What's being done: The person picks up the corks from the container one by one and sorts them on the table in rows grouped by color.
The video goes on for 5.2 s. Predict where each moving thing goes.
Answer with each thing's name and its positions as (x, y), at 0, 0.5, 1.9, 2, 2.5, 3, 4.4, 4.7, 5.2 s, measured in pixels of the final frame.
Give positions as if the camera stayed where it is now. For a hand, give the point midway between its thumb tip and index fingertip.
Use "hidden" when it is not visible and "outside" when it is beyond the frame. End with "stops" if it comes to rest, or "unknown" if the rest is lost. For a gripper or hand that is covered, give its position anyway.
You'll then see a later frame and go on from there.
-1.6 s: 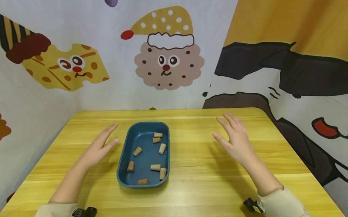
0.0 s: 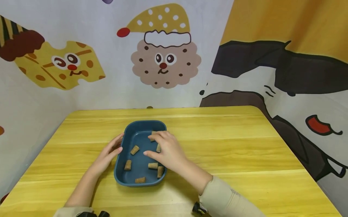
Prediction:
brown cork: (135, 150) (135, 150) (135, 150) (135, 150) (134, 150) (135, 150) (148, 138) (160, 131) (177, 125)
right hand: (147, 146) (137, 149) (133, 153) (133, 152) (133, 152) (133, 152) (148, 139) (161, 132) (178, 126)

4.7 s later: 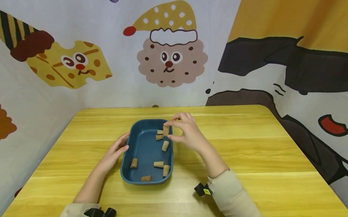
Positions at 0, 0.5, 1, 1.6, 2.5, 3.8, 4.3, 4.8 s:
brown cork: (166, 130) (182, 124) (187, 128) (187, 132) stops
right hand: (166, 131) (184, 125) (188, 129) (189, 133) (189, 135) (184, 129) (168, 139) (147, 155)

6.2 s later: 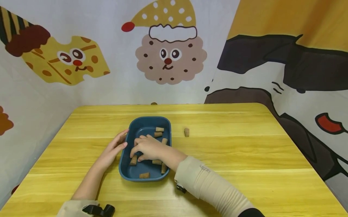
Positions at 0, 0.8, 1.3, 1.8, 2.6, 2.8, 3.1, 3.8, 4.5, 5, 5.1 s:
brown cork: (134, 160) (136, 158) (135, 151) (142, 146) (166, 133) (173, 130) (184, 127) (194, 126) (197, 129) stops
right hand: (134, 162) (137, 159) (138, 153) (144, 149) (167, 136) (175, 132) (185, 130) (196, 129) (198, 133) stops

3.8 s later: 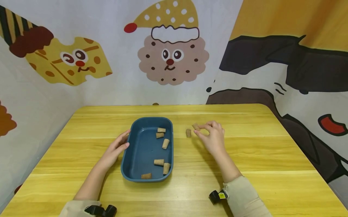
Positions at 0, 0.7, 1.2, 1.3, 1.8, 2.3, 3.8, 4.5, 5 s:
right hand: (198, 130) (200, 134) (199, 136) (199, 136) (199, 137) (199, 138) (188, 127) (160, 132) (160, 134)

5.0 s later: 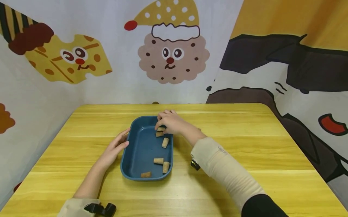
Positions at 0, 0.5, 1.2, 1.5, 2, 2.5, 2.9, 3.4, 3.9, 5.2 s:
brown cork: (159, 134) (159, 134) (158, 133) (158, 133) (155, 131) (153, 129) (158, 127) (174, 126) (192, 128) (209, 131)
right hand: (159, 133) (159, 132) (158, 134) (158, 134) (156, 133) (155, 129) (161, 129) (177, 127) (195, 129) (212, 133)

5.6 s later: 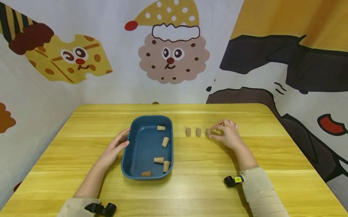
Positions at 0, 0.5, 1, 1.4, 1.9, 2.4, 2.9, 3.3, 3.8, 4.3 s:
right hand: (212, 134) (211, 134) (211, 134) (211, 134) (200, 128) (173, 145) (155, 163) (149, 170) (146, 175) (149, 176)

